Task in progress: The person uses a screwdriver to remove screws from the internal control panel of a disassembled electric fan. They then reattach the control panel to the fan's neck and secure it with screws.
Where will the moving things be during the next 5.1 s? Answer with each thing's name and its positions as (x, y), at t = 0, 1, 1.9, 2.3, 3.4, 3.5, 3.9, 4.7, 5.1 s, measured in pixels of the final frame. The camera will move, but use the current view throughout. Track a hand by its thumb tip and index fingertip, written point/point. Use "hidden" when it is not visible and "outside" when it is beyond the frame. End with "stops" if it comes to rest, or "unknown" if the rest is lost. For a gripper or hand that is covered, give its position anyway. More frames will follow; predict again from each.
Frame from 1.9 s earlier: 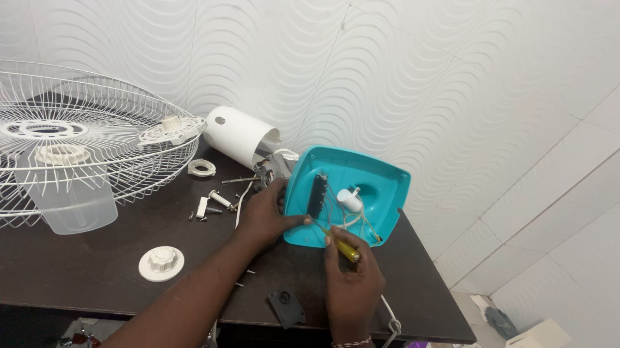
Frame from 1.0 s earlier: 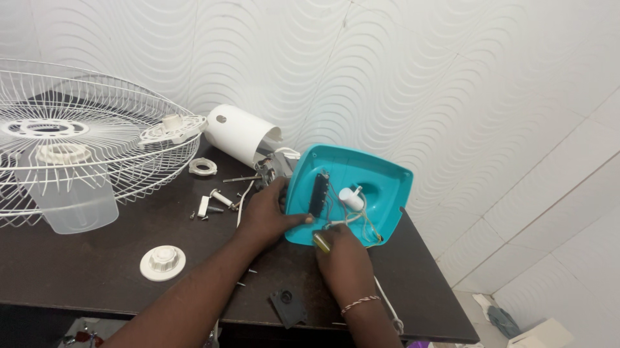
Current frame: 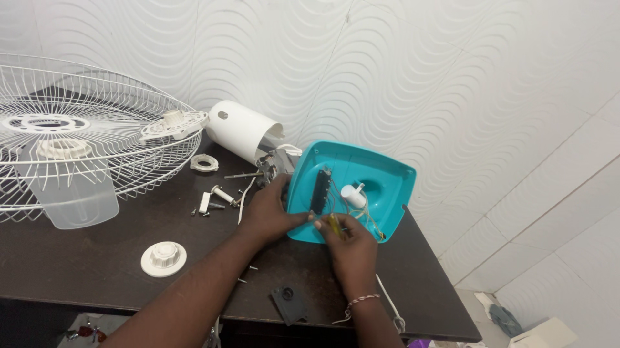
yellow-handled screwdriver: (336, 227) (340, 249) (336, 225) (331, 224) (332, 241) (331, 246) (354, 239) (358, 250) (351, 249)
right hand: (318, 224)/(325, 220) (334, 220)/(333, 222) (316, 217)/(315, 218) (312, 216)/(311, 222) (332, 219)/(317, 219) (330, 219)/(318, 219) (347, 222)/(359, 230) (347, 239)/(345, 231) (342, 240)/(341, 232)

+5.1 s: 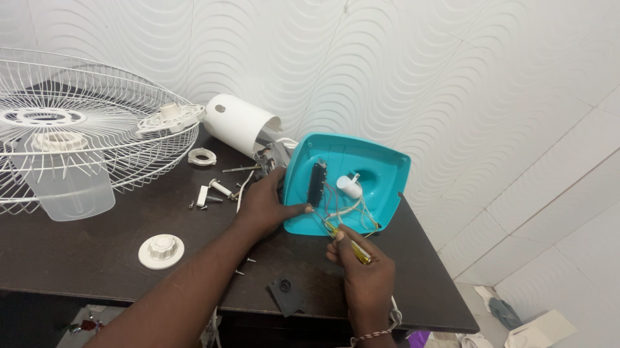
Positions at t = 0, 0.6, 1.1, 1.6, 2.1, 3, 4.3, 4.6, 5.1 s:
yellow-handled screwdriver: (349, 244) (346, 243) (343, 243) (342, 240) (342, 239) (345, 241) (317, 235) stops
right hand: (340, 235)/(340, 226) (333, 232)/(330, 221) (332, 233)/(330, 231) (326, 229)/(329, 222) (327, 236)/(334, 227) (329, 231)/(332, 223) (310, 240)/(313, 225) (311, 241)/(315, 227) (308, 239)/(311, 224)

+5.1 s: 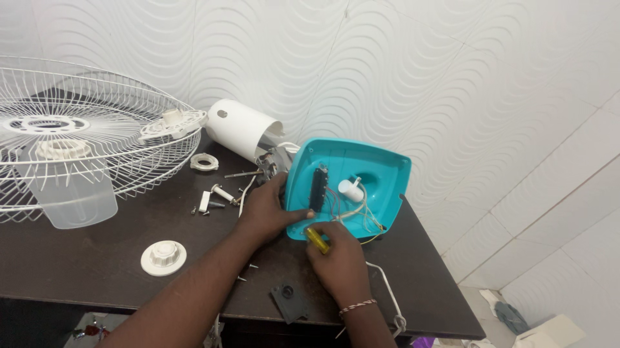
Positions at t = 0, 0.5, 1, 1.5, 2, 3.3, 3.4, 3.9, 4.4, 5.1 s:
yellow-handled screwdriver: (319, 242) (315, 241) (336, 221) (334, 220) (330, 221) (330, 217) (330, 217) (339, 214) (337, 247) (335, 245)
right hand: (311, 244)/(313, 228) (303, 244)/(307, 234) (318, 216)/(323, 212) (318, 217)/(320, 215) (312, 217)/(318, 221) (314, 216)/(320, 214) (319, 218)/(321, 215) (336, 217)/(332, 212) (331, 241)/(347, 246) (341, 242)/(330, 234)

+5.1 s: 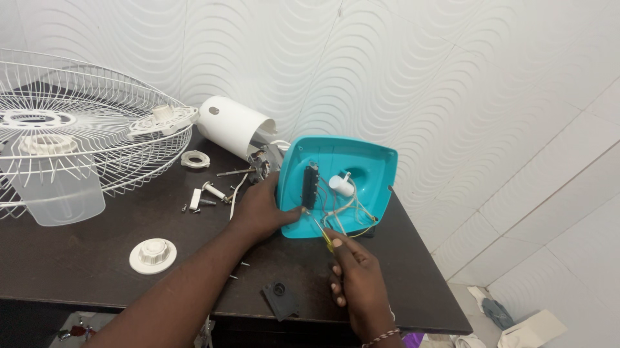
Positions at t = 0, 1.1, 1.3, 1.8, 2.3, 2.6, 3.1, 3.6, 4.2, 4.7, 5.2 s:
yellow-handled screwdriver: (329, 244) (326, 239) (331, 251) (322, 238) (331, 252) (329, 242) (327, 229) (326, 229) (325, 238) (323, 240) (321, 261)
right hand: (336, 241)/(325, 232) (334, 237)/(323, 236) (331, 234)/(311, 233) (317, 239)/(313, 230) (324, 232)/(315, 230) (329, 239)/(327, 225) (331, 229)/(327, 227) (329, 228)/(323, 233) (329, 234)/(314, 236) (317, 249)/(318, 227) (314, 237)/(310, 242)

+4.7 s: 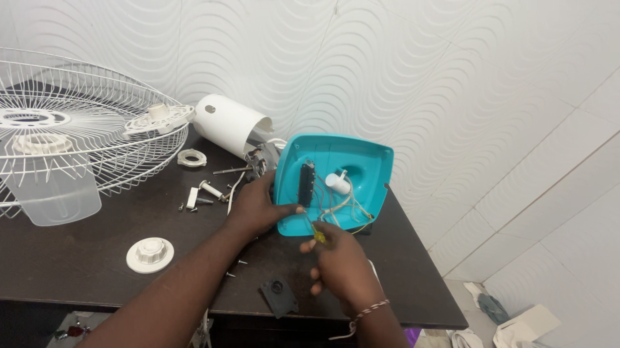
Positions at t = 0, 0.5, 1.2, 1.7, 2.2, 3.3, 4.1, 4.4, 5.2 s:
yellow-handled screwdriver: (320, 237) (318, 258) (325, 244) (326, 247) (324, 253) (325, 243) (319, 241) (320, 242) (323, 218)
right hand: (313, 246)/(315, 225) (311, 234)/(307, 239) (324, 229)/(305, 229) (321, 231)/(301, 227) (320, 230)/(302, 224) (322, 226)/(299, 219) (320, 226)/(301, 222) (318, 229)/(300, 220) (305, 212)/(305, 214)

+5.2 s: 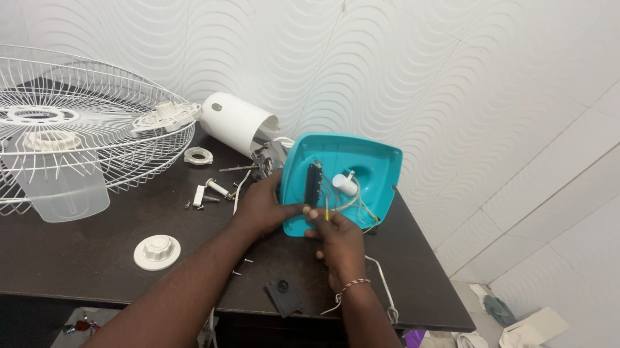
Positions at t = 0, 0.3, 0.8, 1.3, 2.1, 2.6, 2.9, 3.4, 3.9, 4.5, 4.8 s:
yellow-handled screwdriver: (327, 217) (326, 215) (327, 214) (332, 234) (353, 229) (363, 232) (364, 230) (351, 234) (353, 235) (336, 236) (332, 241)
right hand: (310, 210)/(309, 212) (312, 210)/(309, 212) (311, 209)/(310, 213) (337, 217)/(333, 212) (347, 221)/(355, 203) (343, 223)/(346, 216) (350, 217)/(334, 217) (335, 222)/(338, 223) (338, 221)/(340, 223) (326, 237)/(334, 226) (323, 238)/(333, 228)

